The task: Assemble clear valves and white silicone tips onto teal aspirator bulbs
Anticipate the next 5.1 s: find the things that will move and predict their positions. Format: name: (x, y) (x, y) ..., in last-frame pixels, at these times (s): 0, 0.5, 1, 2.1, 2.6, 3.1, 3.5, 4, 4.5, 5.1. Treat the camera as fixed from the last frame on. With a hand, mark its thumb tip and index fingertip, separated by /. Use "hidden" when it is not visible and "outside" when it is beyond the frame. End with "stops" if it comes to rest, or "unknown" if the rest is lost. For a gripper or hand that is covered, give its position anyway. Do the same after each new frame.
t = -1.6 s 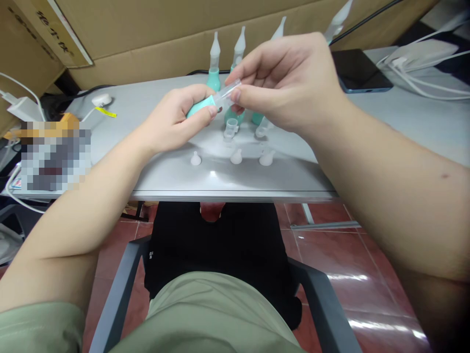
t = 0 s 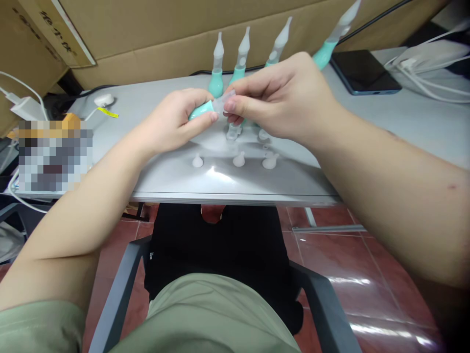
teal aspirator bulb: (201, 112) (202, 110) hidden (199, 123) (201, 124) (200, 128) (198, 130) (195, 128) (190, 135) (196, 137)
clear valve tube: (221, 104) (223, 100) hidden (222, 96) (222, 94) (222, 100) (221, 105) (219, 101) (217, 113) (222, 121)
white silicone tip: (198, 161) (198, 161) (198, 161) (237, 81) (235, 78) (233, 89) (232, 95) (232, 89) (229, 107) (233, 114)
left hand: (216, 116)/(200, 124) (217, 113)/(211, 119) unknown
right hand: (208, 109)/(223, 114) (213, 105)/(226, 114) (201, 144)/(198, 144) (229, 87)/(244, 65) (226, 81)/(239, 63) (223, 91)/(233, 80) (226, 96)/(231, 88) (219, 102)/(229, 82) (218, 116)/(221, 102) (223, 121)/(226, 106)

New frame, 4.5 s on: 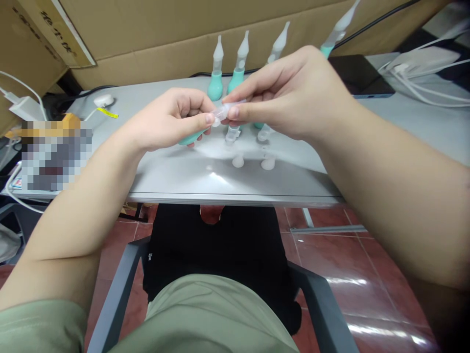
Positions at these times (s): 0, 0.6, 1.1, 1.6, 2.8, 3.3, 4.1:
teal aspirator bulb: (191, 137) (197, 140) (195, 135) (199, 137) hidden (199, 85) hidden
clear valve tube: (217, 116) (223, 123) (220, 111) (224, 111) hidden hidden hidden
white silicone tip: (228, 110) (233, 117) (233, 99) (236, 100) hidden hidden (205, 45)
right hand: (218, 119)/(221, 105) (223, 123)/(226, 109) (218, 110)/(230, 92) (218, 116)/(233, 101) (242, 91)/(229, 93) (241, 113)/(234, 100) (260, 106)/(237, 99)

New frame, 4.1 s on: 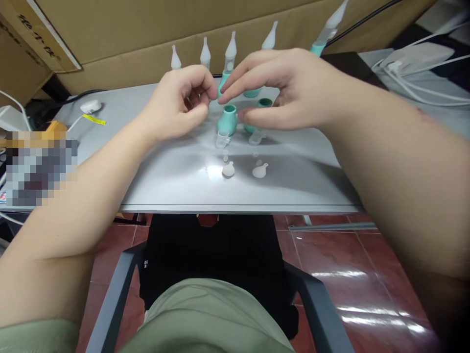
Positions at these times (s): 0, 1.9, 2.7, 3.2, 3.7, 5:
white silicone tip: (228, 171) (222, 145) (215, 98) (216, 109) (222, 103) (224, 97)
small clear valve insert: (225, 158) (225, 158) hidden hidden hidden (228, 98)
left hand: (205, 116)/(207, 108) (224, 147)/(224, 138) (245, 84)/(220, 103) (239, 79)/(217, 105) (240, 86)/(218, 94) (237, 87)/(220, 84)
right hand: (242, 119)/(218, 111) (221, 140)/(225, 147) unknown

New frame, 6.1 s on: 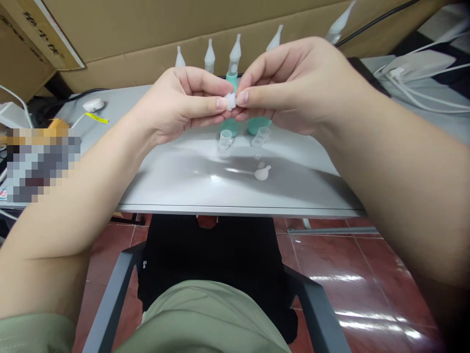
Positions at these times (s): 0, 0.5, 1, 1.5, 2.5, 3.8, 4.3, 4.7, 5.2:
white silicone tip: (230, 101) (229, 103) (230, 102) (224, 91) (215, 157) (215, 164) stops
clear valve tube: (225, 140) (225, 140) (225, 140) (225, 140) (225, 140) (217, 109) (220, 106) (217, 105) (220, 100)
left hand: (235, 103)/(232, 95) (237, 108)/(234, 96) (244, 107)/(232, 97) (232, 97)/(227, 82) (212, 162)/(220, 162) (226, 101)/(224, 95) (222, 104)/(232, 93) (222, 99)/(230, 97) (232, 92)/(233, 94)
right hand: (215, 106)/(237, 96) (219, 105)/(238, 94) (217, 108)/(237, 93) (222, 89)/(239, 86) (239, 140)/(220, 138) (233, 136)/(231, 139) unknown

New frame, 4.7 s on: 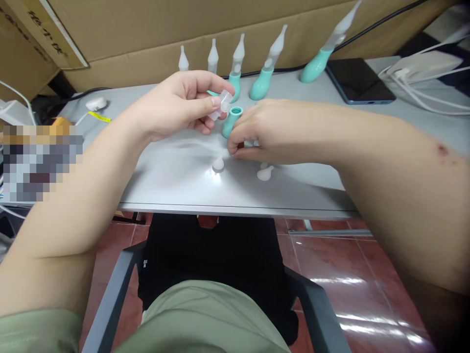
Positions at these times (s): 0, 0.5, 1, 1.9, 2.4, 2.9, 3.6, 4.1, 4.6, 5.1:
clear valve tube: (220, 105) (224, 101) (224, 103) (224, 107) (223, 109) (225, 96) (225, 94) (224, 90) (224, 91) (230, 99)
left hand: (225, 99)/(233, 97) (235, 92)/(237, 94) (244, 95)/(233, 95) (240, 108)/(233, 105) (237, 109)/(227, 106) (230, 101)/(235, 103) (221, 111)/(214, 114) (214, 107)/(216, 105) (295, 109)/(318, 73) (254, 115)/(268, 89)

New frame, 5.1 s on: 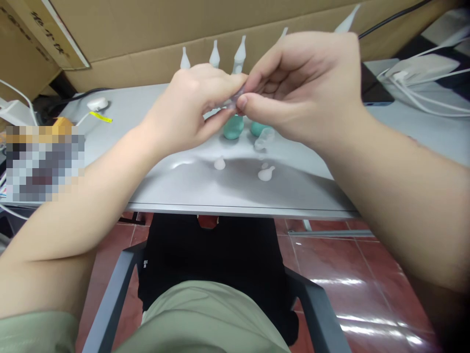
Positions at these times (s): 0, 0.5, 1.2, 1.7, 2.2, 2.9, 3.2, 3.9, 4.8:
clear valve tube: (233, 100) (233, 92) (233, 100) (230, 101) (243, 79) (243, 95) (246, 92) (244, 86) (242, 90)
teal aspirator bulb: (234, 126) (234, 126) (234, 126) (234, 126) (234, 126) (234, 126) (236, 125) (225, 121) (225, 116)
left hand: (256, 116)/(270, 90) (221, 106)/(240, 92) (215, 112)/(236, 96) (215, 115)/(235, 104) (242, 88)/(249, 61) (214, 123)/(227, 103) (224, 127)/(234, 121) (226, 125)/(229, 117) (236, 117)/(231, 117)
right hand: (216, 107)/(247, 101) (219, 101)/(247, 102) (214, 104)/(245, 107) (216, 107)/(244, 107) (230, 92)/(236, 66) (234, 91)/(240, 86) (240, 84)/(238, 82) (228, 87)/(244, 73) (228, 93)/(241, 82)

